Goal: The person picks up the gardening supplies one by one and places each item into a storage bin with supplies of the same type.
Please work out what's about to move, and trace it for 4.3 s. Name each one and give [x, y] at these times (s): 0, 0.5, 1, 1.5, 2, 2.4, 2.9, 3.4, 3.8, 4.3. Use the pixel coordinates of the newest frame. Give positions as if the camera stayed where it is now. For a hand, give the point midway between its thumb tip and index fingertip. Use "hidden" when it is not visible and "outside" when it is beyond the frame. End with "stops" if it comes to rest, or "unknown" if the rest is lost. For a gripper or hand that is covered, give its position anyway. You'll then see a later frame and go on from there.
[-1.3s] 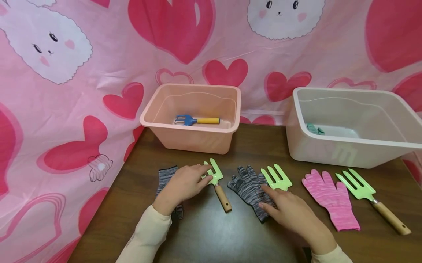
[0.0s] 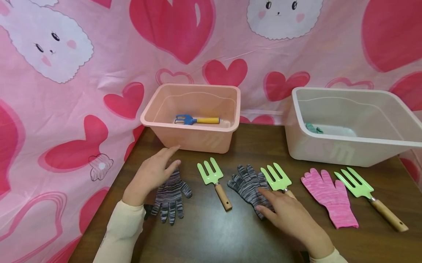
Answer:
left hand: [178, 156] [168, 148] [160, 141] [155, 134] [155, 129] [154, 124] [153, 120] [154, 113] [155, 110] unknown
right hand: [257, 201] [253, 202] [246, 205] [242, 207] [232, 207] [224, 205] [221, 199] [221, 202] stops

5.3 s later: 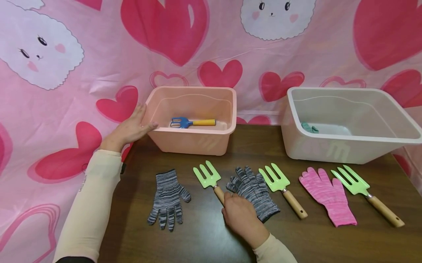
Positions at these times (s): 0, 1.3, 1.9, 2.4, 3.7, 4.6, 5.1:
green hand fork with wooden handle: [214, 186] [214, 185] [214, 183] [214, 182] [217, 176] [220, 172] [222, 168]
right hand: [226, 210] [226, 208] [229, 205] [231, 200] [236, 189] [241, 184] [244, 179]

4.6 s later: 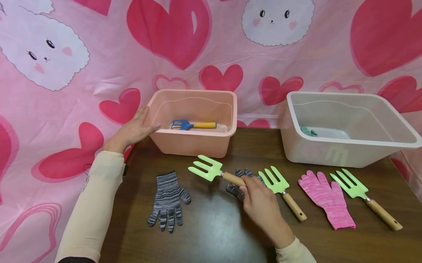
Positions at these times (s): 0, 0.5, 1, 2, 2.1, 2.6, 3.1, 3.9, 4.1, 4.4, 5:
green hand fork with wooden handle: [221, 174] [222, 169] [224, 167] [229, 157] [230, 155] [232, 151] [233, 148] [232, 142] [233, 141] [234, 138] [236, 134]
right hand: [242, 185] [245, 181] [246, 176] [253, 167] [254, 165] [256, 160] [257, 157] [255, 151] [255, 150] [257, 148] [259, 142]

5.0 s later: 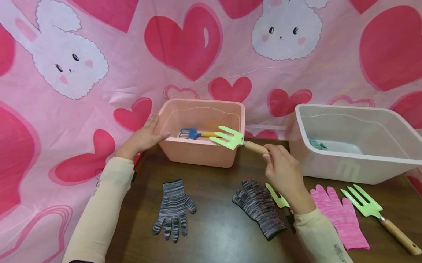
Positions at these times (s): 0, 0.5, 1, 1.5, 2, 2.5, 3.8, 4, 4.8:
green hand fork with wooden handle: [243, 143] [241, 138] [238, 134] [235, 130] [231, 127] [227, 124] [218, 119] [217, 119] [211, 117]
right hand: [266, 152] [264, 146] [261, 142] [259, 137] [254, 132] [250, 129] [239, 121] [239, 120] [232, 119]

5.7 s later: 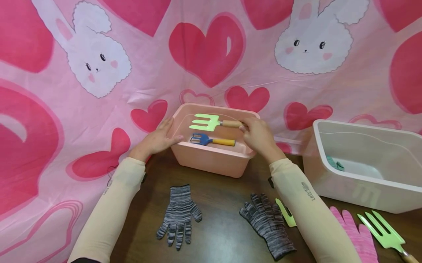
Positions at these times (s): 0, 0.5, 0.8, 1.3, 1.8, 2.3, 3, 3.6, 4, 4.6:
green hand fork with wooden handle: [220, 123] [217, 120] [216, 119] [211, 117] [208, 116] [207, 116] [208, 117] [207, 119] hidden hidden
right hand: [240, 124] [236, 122] [235, 121] [230, 118] [227, 117] [225, 116] [225, 117] [223, 118] [218, 119] [221, 126]

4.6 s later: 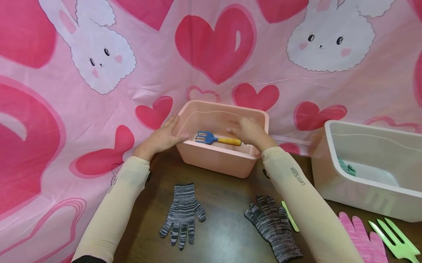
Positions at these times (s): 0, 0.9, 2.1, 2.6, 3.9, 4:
right hand: [227, 125] [238, 127] [251, 135] [263, 141] [281, 189] [282, 190]

